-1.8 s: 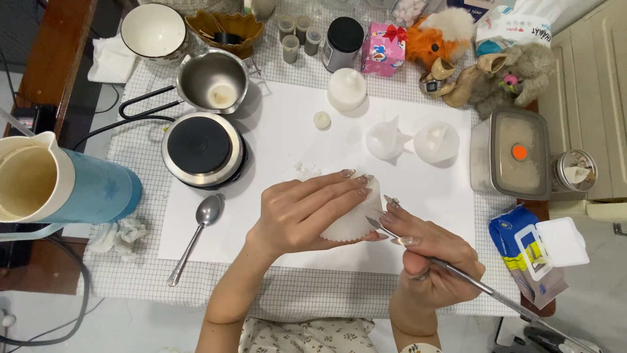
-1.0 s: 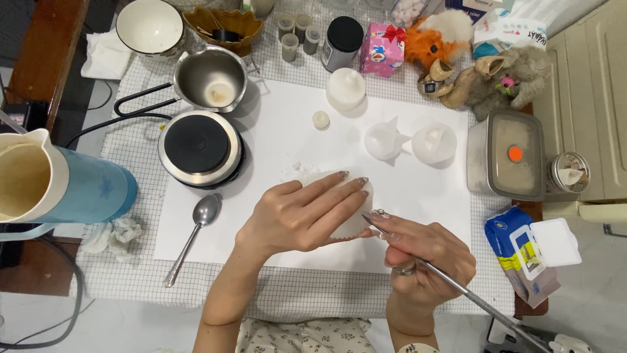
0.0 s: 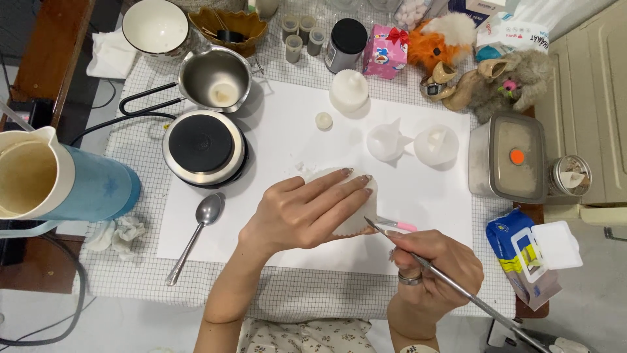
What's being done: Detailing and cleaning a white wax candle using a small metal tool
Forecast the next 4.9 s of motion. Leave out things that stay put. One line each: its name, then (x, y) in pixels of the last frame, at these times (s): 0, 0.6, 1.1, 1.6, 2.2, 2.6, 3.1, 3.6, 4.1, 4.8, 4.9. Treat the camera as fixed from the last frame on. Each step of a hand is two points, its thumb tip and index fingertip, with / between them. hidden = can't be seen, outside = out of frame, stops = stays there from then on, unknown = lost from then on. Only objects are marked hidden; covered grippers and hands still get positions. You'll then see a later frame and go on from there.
long metal carving tool: (458, 287) (469, 293) (463, 289) (487, 288) (477, 290) (487, 296) (481, 282) (480, 284) (480, 286) (477, 280) (478, 280)
left hand: (370, 215)/(364, 191) (372, 219)/(367, 195) (348, 202)/(364, 194) (351, 206)/(368, 194) (361, 215)/(362, 201) (345, 208)/(366, 198) (372, 229)/(366, 201) (369, 224)/(364, 195) (366, 223)/(362, 193) (381, 228)/(365, 197) (383, 231)/(365, 200)
right hand: (399, 251)/(397, 239) (406, 263)/(407, 243) (397, 255)/(391, 239) (417, 253)/(410, 242) (406, 258)/(398, 242) (400, 271)/(390, 253) (402, 253)/(396, 238) (399, 250)/(385, 234) (397, 251)/(383, 237) (405, 249)/(392, 231) (407, 252)/(396, 236)

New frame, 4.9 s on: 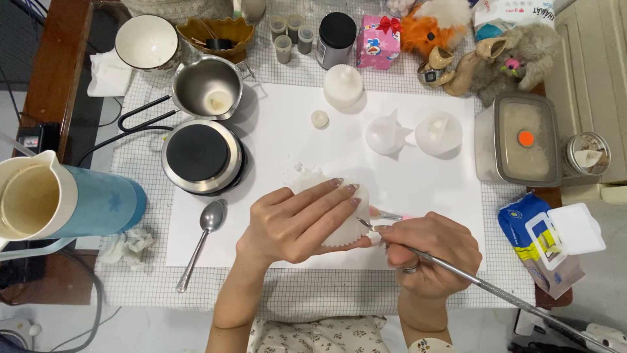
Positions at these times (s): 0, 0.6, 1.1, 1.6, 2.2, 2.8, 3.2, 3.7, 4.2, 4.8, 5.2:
long metal carving tool: (469, 277) (479, 272) (479, 275) (474, 279) (469, 274) (464, 283) (454, 282) (457, 287) (449, 284) (457, 273) (456, 287)
left hand: (370, 231)/(350, 200) (367, 230)/(351, 208) (349, 211)/(353, 206) (343, 216)/(349, 203) (339, 208)/(347, 201) (366, 230)/(352, 202) (347, 223)/(349, 201) (355, 224)/(345, 202) (364, 220)/(338, 191) (376, 226)/(351, 199) (354, 219)/(344, 190)
right hand: (393, 252)/(385, 234) (395, 251)/(377, 235) (394, 245)/(378, 234) (389, 247)/(371, 234) (382, 245)/(369, 235) (401, 259)/(389, 239) (392, 256)/(382, 235) (375, 252)/(362, 234) (390, 264)/(382, 238) (390, 243)/(379, 224) (378, 253)/(366, 241)

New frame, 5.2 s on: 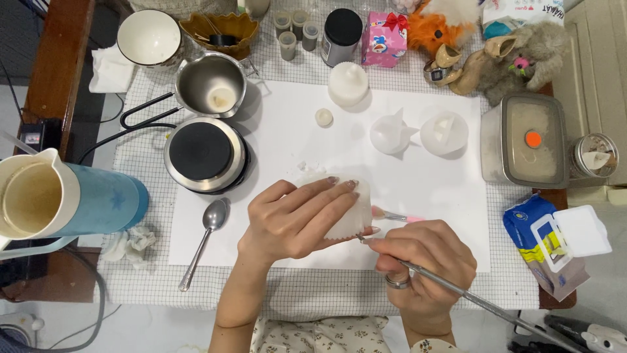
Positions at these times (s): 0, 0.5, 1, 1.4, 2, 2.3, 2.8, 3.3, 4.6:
white ribbed wax candle: (342, 209) (348, 213) (352, 215) (342, 203) (351, 217) (345, 215) (352, 204) (354, 210) (353, 215)
long metal carving tool: (465, 294) (467, 282) (467, 285) (473, 284) (467, 286) (465, 281) (482, 282) (471, 278) (470, 284)
left hand: (361, 223)/(351, 193) (365, 220)/(356, 203) (374, 229)/(357, 202) (368, 221)/(349, 194) (351, 221)/(358, 207) (350, 212)/(354, 206) (359, 219)/(357, 194) (366, 224)/(361, 198) (390, 238)/(364, 205)
right hand: (386, 259)/(373, 245) (398, 253)/(381, 233) (402, 259)/(387, 233) (384, 253)/(375, 239) (406, 263)/(393, 233) (399, 257)/(387, 233) (394, 250)/(383, 234) (404, 249)/(389, 228) (408, 258)/(400, 235)

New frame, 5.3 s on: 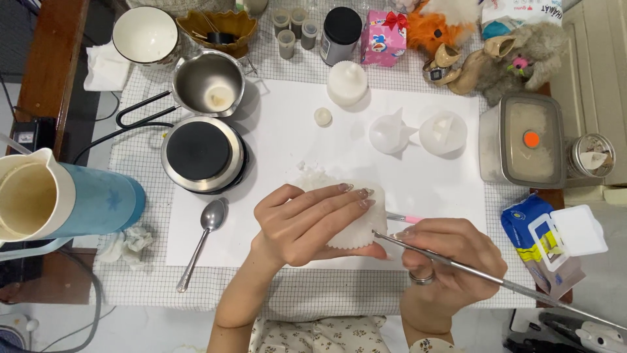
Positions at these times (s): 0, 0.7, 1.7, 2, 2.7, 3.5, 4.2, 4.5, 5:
white ribbed wax candle: (355, 217) (357, 212) (355, 203) (353, 204) (350, 208) (346, 210) (353, 212) (346, 206) (355, 213)
long metal carving tool: (489, 277) (465, 282) (472, 286) (466, 283) (459, 287) (445, 297) (453, 293) (452, 300) (458, 288)
left hand: (392, 247)/(363, 203) (393, 235)/(365, 207) (377, 217)/(359, 201) (367, 220)/(361, 204) (359, 212)/(363, 209) (345, 221)/(353, 212) (350, 222)/(359, 213) (350, 220)/(347, 206) (361, 231)/(364, 206)
right hand: (406, 256)/(408, 234) (412, 247)/(408, 233) (411, 247)/(405, 227) (407, 240)/(402, 231) (408, 245)/(404, 236) (400, 258)/(399, 248) (406, 257)/(403, 244) (397, 255)/(390, 248) (409, 243)/(405, 237)

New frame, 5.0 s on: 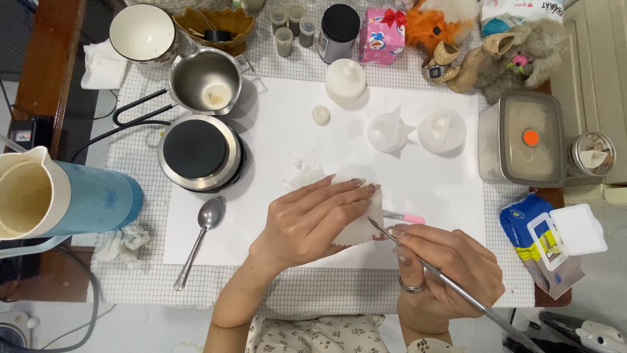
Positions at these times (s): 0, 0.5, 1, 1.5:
white ribbed wax candle: (353, 212) (350, 219) (335, 189) (346, 208)
long metal carving tool: (456, 287) (455, 293) (475, 287) (398, 240)
left hand: (358, 230)/(362, 205) (379, 266)/(358, 215) (300, 163)/(309, 140) (308, 186)/(314, 149)
right hand: (407, 242)/(403, 236) (402, 244)/(397, 240) (432, 258)/(426, 238) (345, 236)/(367, 201)

